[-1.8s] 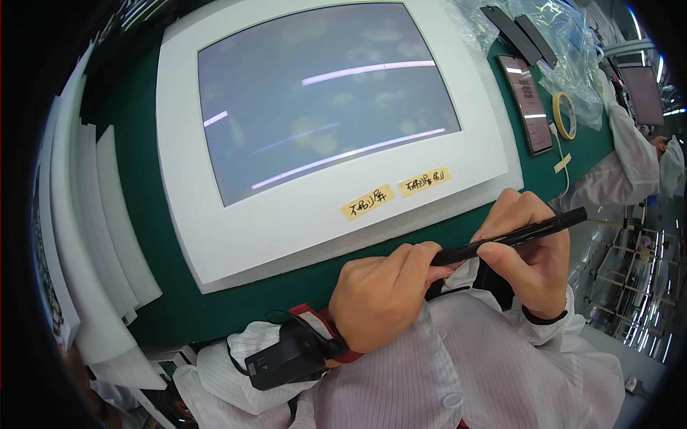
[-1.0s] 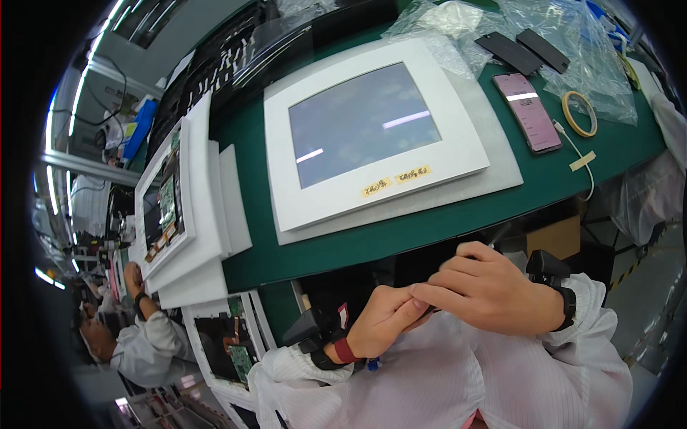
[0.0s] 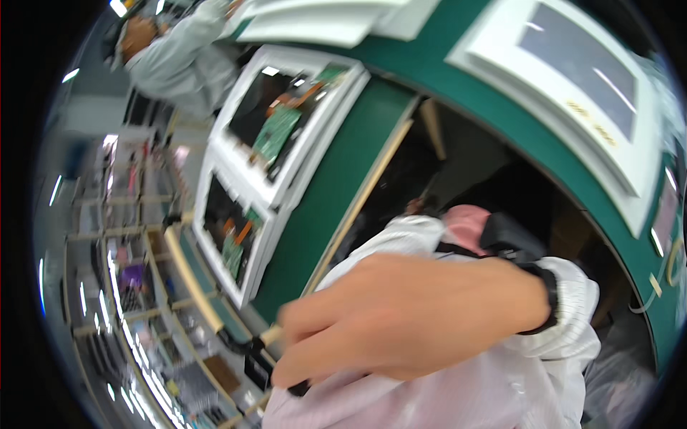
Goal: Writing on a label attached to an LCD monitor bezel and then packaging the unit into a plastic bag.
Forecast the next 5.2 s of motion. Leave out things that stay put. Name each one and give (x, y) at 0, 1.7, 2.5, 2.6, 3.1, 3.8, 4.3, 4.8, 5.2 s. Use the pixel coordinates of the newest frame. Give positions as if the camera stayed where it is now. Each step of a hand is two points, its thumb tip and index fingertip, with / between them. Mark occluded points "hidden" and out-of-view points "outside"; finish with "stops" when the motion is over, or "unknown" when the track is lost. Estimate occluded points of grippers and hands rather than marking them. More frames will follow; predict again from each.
yellow handwritten tape label: (604, 135) (593, 97) (594, 101) (594, 102) (594, 105) (677, 272) (656, 283) stops
left hand: (414, 236)/(411, 237) (495, 271)/(496, 268) (492, 271)/(492, 267) unknown
right hand: (340, 361)/(296, 366) (594, 141)/(586, 129) (584, 131)/(584, 125) (584, 132)/(583, 123) (591, 140)/(587, 129) (672, 289)/(669, 290) (651, 293)/(649, 294) (653, 308)/(654, 304) (653, 229)/(656, 215)

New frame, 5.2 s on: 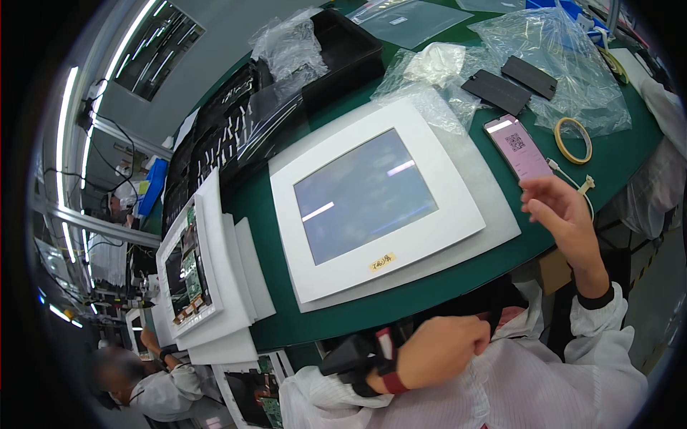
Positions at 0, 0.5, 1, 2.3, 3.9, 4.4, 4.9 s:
white-bezel LCD monitor: (363, 195) (362, 192) (358, 188) (373, 144) (371, 178) stops
large clear plastic bag: (558, 64) (558, 64) (558, 64) (558, 64) (564, 60) (599, 17) (572, 115)
left hand: (458, 340)/(466, 339) (287, 239)/(282, 241) (281, 222)/(282, 240) (245, 218)/(279, 201) (307, 240)/(320, 224) unknown
right hand: (534, 203)/(526, 184) (470, 188)/(468, 161) (444, 170)/(452, 179) (505, 126)/(480, 128) (591, 80)/(586, 74) (611, 26)/(605, 17) (641, 113)/(654, 103)

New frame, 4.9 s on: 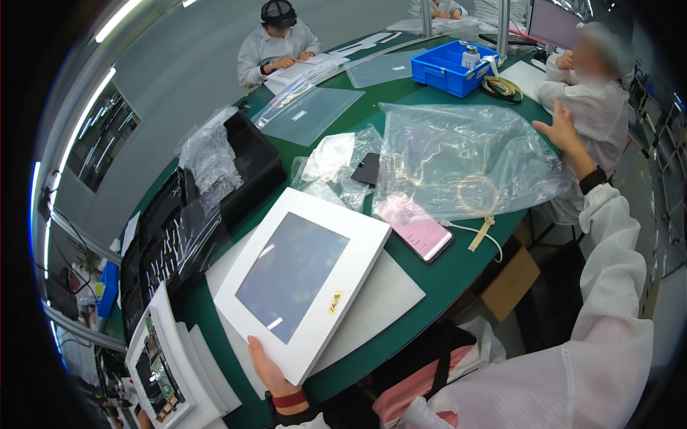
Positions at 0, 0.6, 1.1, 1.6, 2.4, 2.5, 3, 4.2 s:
white-bezel LCD monitor: (292, 276) (283, 275) (380, 254) (596, 254) (612, 174) (603, 196) (572, 252) (496, 143)
large clear plastic bag: (467, 159) (464, 164) (464, 164) (464, 164) (456, 176) (455, 182) (442, 174) (517, 169)
left hand: (249, 338)/(262, 322) (246, 340)/(260, 322) (285, 324)/(310, 299) (549, 208)/(542, 204) (507, 233)/(518, 217) (499, 241)/(503, 237) (455, 227)/(466, 182) (583, 320)/(610, 295)
right hand: (538, 122)/(550, 104) (535, 192)/(530, 185) (565, 222)/(513, 230) (610, 298)/(598, 287) (632, 230)/(621, 220) (628, 247)/(618, 238) (608, 284)/(594, 279) (558, 188)/(542, 181)

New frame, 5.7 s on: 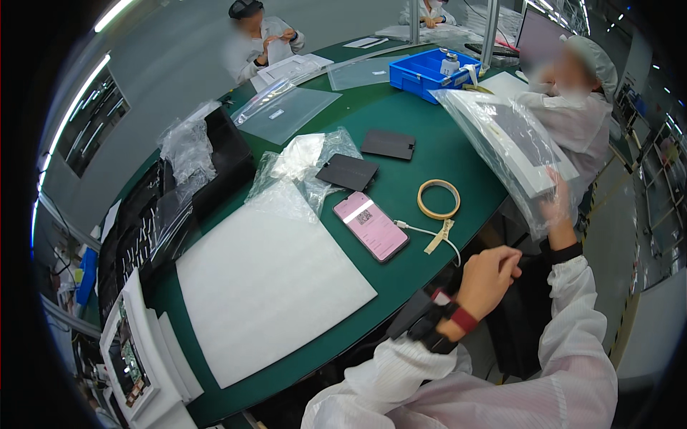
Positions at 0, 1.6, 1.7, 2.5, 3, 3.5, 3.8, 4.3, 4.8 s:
large clear plastic bag: (510, 156) (499, 166) stops
left hand: (515, 256)/(516, 255) outside outside (188, 421)/(169, 428) (143, 388)/(148, 394) (144, 399)/(142, 396) (132, 398)/(134, 398) (130, 323)/(115, 315) (153, 261)/(158, 262)
right hand: (550, 171)/(542, 169) (406, 334)/(402, 319) (396, 351)/(389, 332) (353, 371)/(345, 362) (357, 382)/(348, 375) (352, 371)/(346, 365) (351, 363)/(343, 356) (346, 360)/(339, 356) (557, 243)/(556, 240)

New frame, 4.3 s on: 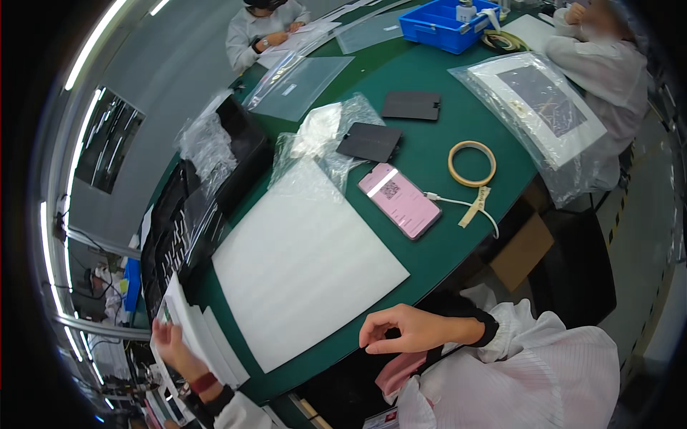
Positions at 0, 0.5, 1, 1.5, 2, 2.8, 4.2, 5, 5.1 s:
large clear plastic bag: (539, 118) (539, 118) (539, 118) (539, 118) (539, 118) (539, 118) (559, 126) (580, 126) (581, 126)
clear protective film sheet: (199, 234) (196, 232) (138, 222) (570, 248) (565, 246) (629, 273) (597, 130) (586, 116) (585, 114)
left hand: (176, 324)/(161, 319) (192, 258)/(197, 258) (157, 246)/(161, 231) (564, 289)/(580, 284) (583, 302)/(589, 295) (595, 208)/(599, 203) (570, 135)/(599, 108) (569, 136)/(600, 106) (568, 133)/(605, 106)
right hand: (378, 346)/(373, 342) (600, 214)/(598, 209) (599, 163)/(599, 159) (638, 194)/(594, 184) (563, 272)/(540, 278) (659, 289)/(656, 282) (596, 151)/(593, 144) (565, 111)/(558, 106) (560, 109)/(555, 104)

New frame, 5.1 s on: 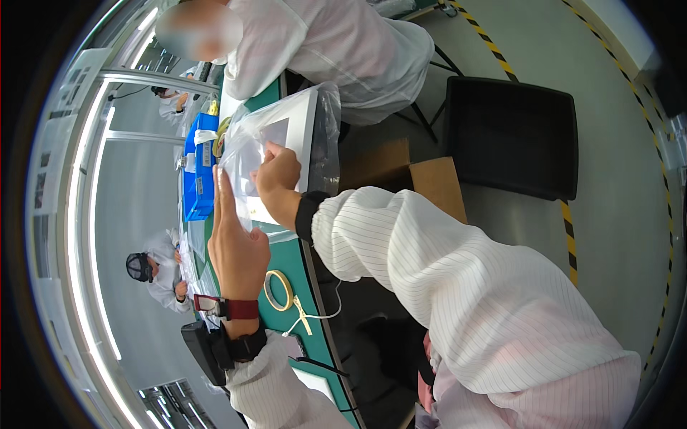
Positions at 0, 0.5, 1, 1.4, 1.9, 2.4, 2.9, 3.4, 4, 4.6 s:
white-bezel LCD monitor: (272, 148) (272, 148) (272, 148) (263, 163) (289, 160) (509, 25) (281, 169) (293, 172) (280, 187) (279, 188)
large clear plastic bag: (276, 150) (274, 164) (271, 177) (253, 190) (241, 188) (283, 162) (244, 146) stops
clear protective film sheet: (254, 153) (258, 163) (255, 170) (251, 181) (259, 191) (577, 50) (257, 198) (285, 176) (277, 185) (233, 225)
left hand: (246, 233)/(219, 168) (242, 242)/(215, 175) (248, 235)/(227, 171) (279, 223)/(253, 212) (306, 224)/(264, 216) (302, 225)/(276, 209) (270, 287)/(269, 276) (308, 219)/(260, 220) stops
right hand: (266, 153)/(264, 151) (277, 148)/(274, 137) (288, 144)/(290, 138) (295, 144)/(306, 148) (341, 115)/(348, 110) (643, 100)/(613, 85) (320, 113)/(325, 119) (315, 91)/(326, 79) (323, 111)/(343, 103) (239, 131)/(259, 131)

